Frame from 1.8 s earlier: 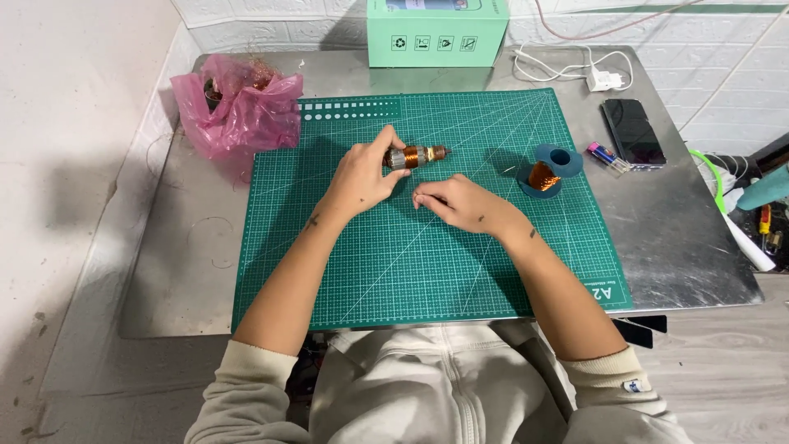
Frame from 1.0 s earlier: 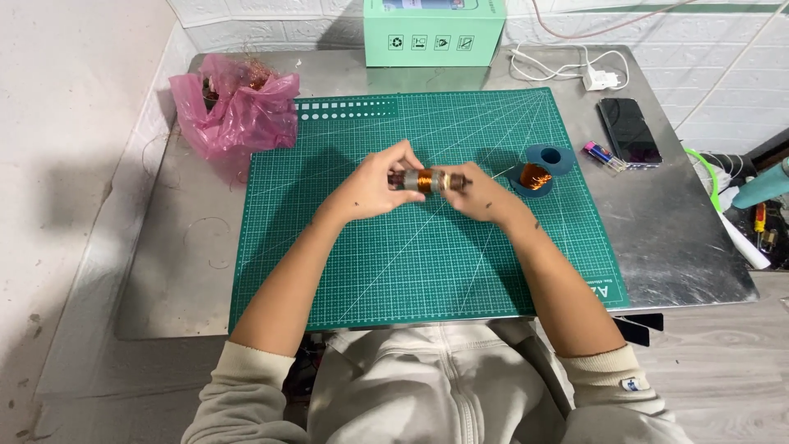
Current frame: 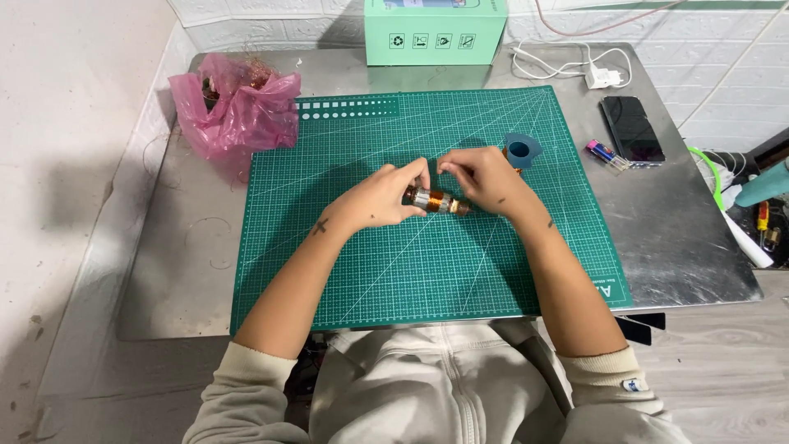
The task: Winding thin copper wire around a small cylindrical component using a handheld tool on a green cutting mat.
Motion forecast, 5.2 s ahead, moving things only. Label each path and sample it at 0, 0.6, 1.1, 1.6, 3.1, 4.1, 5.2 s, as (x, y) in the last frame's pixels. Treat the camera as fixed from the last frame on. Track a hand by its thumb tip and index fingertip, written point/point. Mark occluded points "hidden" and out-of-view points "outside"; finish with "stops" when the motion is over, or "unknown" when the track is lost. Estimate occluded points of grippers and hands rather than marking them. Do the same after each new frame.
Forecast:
copper-wound motor armature: (435, 201) (413, 156) (427, 197) (405, 140) (336, 102) (434, 153) (415, 153)
blue spool of copper wire: (518, 158) (484, 165) (486, 155) (462, 168) (529, 158) stops
left hand: (417, 216)/(421, 191) (400, 179)/(395, 155) (422, 213)/(423, 186) (409, 160)/(404, 142) (347, 116)/(326, 97) (421, 170)/(425, 143) (423, 161)/(430, 152)
right hand: (443, 162)/(436, 173) (419, 187)/(422, 190) (435, 173)/(437, 178) (453, 149)/(451, 134) (460, 145)/(462, 112) (418, 169)/(440, 177) (434, 162)/(427, 142)

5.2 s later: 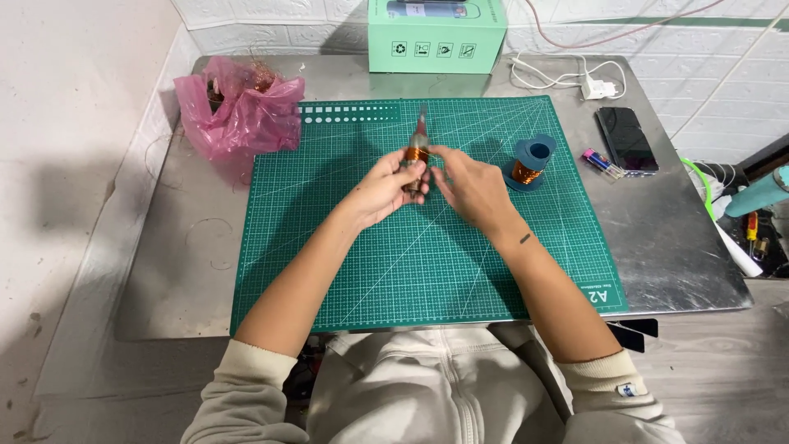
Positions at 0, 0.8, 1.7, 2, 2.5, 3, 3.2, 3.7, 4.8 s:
copper-wound motor armature: (417, 158) (426, 202) (414, 189) (427, 207) (413, 189) (410, 184) (414, 173) (417, 191) (412, 182)
blue spool of copper wire: (529, 163) (529, 163) (529, 163) (529, 163) (529, 163) (529, 163) (529, 163) (508, 165) (485, 167)
left hand: (424, 166)/(431, 157) (410, 199)/(427, 194) (401, 188)/(406, 205) (425, 202)/(411, 222) (399, 187)/(409, 202) (413, 198)/(396, 214) (410, 178)/(400, 194) (403, 189)/(415, 203) (422, 170)/(416, 184)
right hand: (436, 167)/(429, 148) (436, 183)/(435, 181) (435, 187)/(426, 182) (436, 182)/(435, 181) (434, 190)/(420, 187) (428, 195)/(424, 188) (428, 191)/(423, 185) (432, 183)/(423, 181) (425, 189)/(421, 181)

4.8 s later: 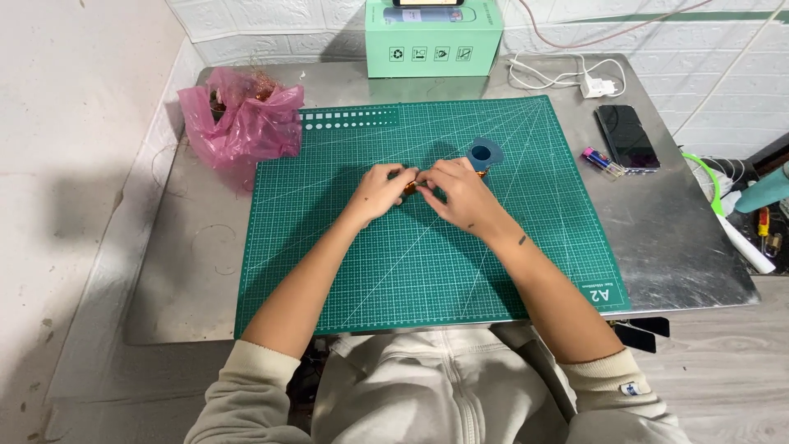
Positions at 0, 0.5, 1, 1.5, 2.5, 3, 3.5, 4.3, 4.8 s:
copper-wound motor armature: (412, 184) (406, 148) (372, 134) (373, 138) (374, 141) (373, 141) (372, 139) (286, 122) (259, 120)
blue spool of copper wire: (480, 162) (480, 162) (480, 162) (480, 162) (480, 162) (480, 162) (480, 162) (489, 179) (538, 160)
left hand: (420, 172)/(416, 185) (409, 146)/(412, 165) (369, 128)/(385, 144) (369, 128)/(384, 146) (370, 132)/(385, 150) (370, 131)/(385, 150) (368, 132)/(384, 150) (274, 111)/(297, 126) (246, 108)/(273, 120)
right hand: (424, 190)/(419, 182) (429, 178)/(423, 167) (443, 160)/(436, 156) (498, 309)/(461, 325) (533, 265)/(523, 274) (688, 354)/(678, 371) (531, 153)/(503, 155) (469, 160)/(491, 180) (534, 120)/(551, 143)

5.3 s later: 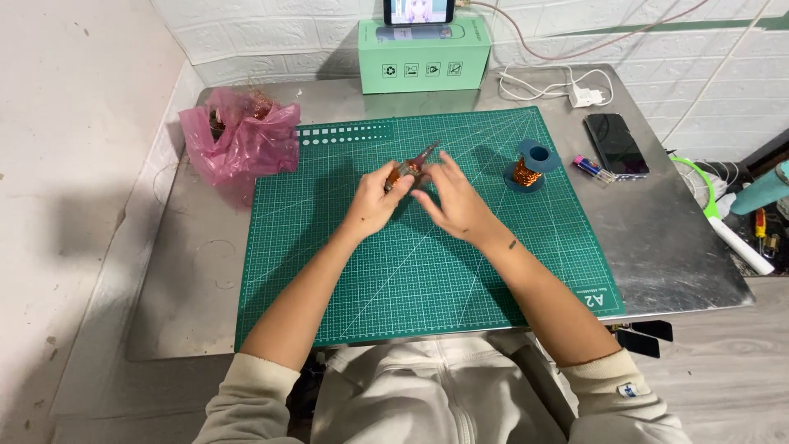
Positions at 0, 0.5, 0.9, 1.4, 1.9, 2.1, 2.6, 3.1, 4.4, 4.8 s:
copper-wound motor armature: (406, 173) (412, 192) (426, 227) (401, 175) (424, 221) (427, 231) (414, 207) (402, 175) (411, 207) (411, 211)
blue spool of copper wire: (530, 166) (530, 166) (530, 166) (530, 166) (530, 166) (530, 166) (530, 166) (530, 166) (501, 177) (488, 179)
left hand: (410, 178)/(405, 188) (422, 199)/(405, 208) (431, 242)/(420, 234) (422, 199)/(409, 190) (440, 237)/(408, 237) (440, 251)/(410, 246) (433, 227)/(416, 224) (416, 185)/(407, 198) (424, 228)/(403, 228) (421, 228)/(407, 229)
right hand: (413, 193)/(417, 174) (431, 194)/(432, 202) (435, 190)/(436, 187) (422, 201)/(422, 198) (425, 207)/(425, 202) (426, 199)/(428, 196) (419, 199)/(419, 193) (424, 195)/(421, 193) (422, 199)/(416, 198) (423, 204)/(424, 203)

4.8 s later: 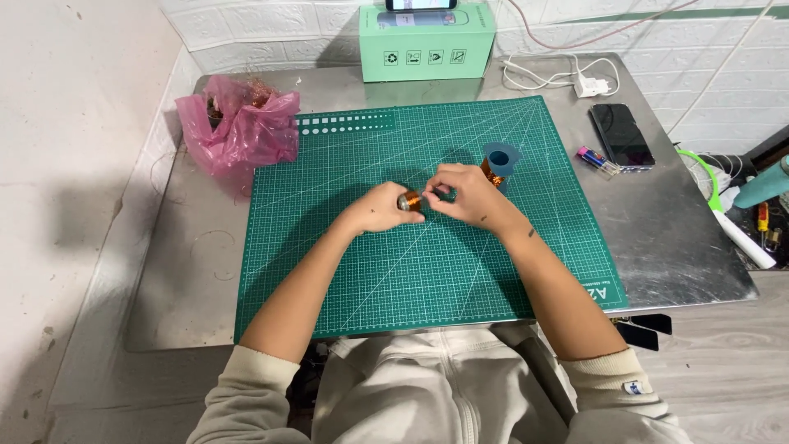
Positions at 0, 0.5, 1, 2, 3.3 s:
copper-wound motor armature: (414, 201) (410, 180) (418, 221) (402, 172) (364, 145)
blue spool of copper wire: (496, 168) (478, 176) (478, 176) (478, 176) (431, 166)
left hand: (424, 219)/(410, 219) (422, 208)/(412, 203) (428, 239)/(403, 238) (414, 196)/(405, 189) (375, 143)/(382, 153)
right hand: (426, 195)/(428, 193) (427, 188)/(422, 186) (424, 209)/(427, 208) (420, 196)/(412, 181) (429, 172)/(441, 156)

